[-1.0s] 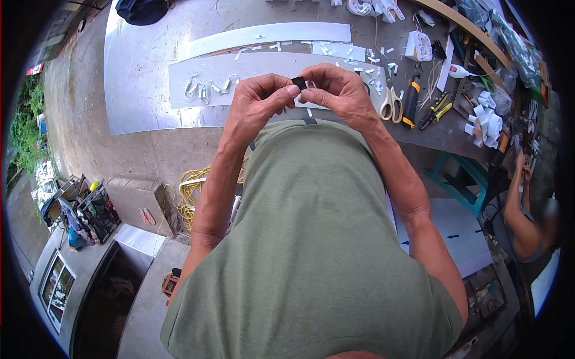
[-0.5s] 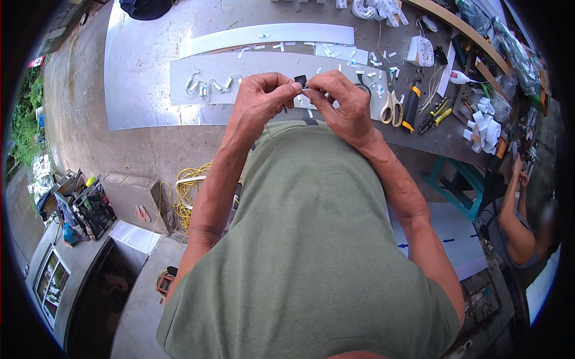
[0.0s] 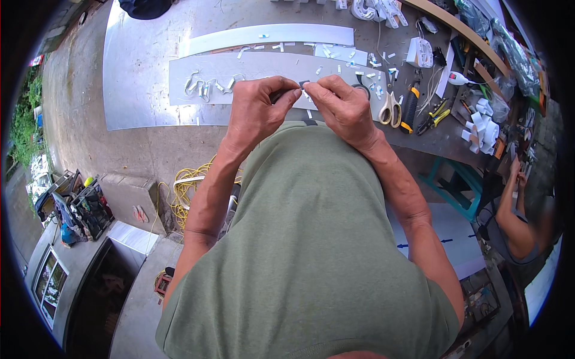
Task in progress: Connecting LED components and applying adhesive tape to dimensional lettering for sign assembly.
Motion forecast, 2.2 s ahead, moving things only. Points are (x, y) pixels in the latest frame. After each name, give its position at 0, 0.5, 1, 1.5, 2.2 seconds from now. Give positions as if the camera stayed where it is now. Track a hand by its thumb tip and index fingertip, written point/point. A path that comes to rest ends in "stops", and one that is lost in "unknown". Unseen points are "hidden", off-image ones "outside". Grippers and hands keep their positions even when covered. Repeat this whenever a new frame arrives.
small piece of black tape: (303, 84) (309, 94) (307, 102) (306, 96) (316, 97)
thin white LED wire: (305, 93) (313, 97) (320, 101) (306, 88) (316, 109)
left hand: (297, 93)/(297, 88) (301, 95)/(306, 88) (300, 96)/(300, 98) (299, 97)/(303, 96) (313, 100)/(311, 101)
right hand: (313, 95)/(308, 86) (315, 96)/(317, 92) (316, 109)/(308, 95) (316, 102)/(311, 92) (317, 106)/(321, 96)

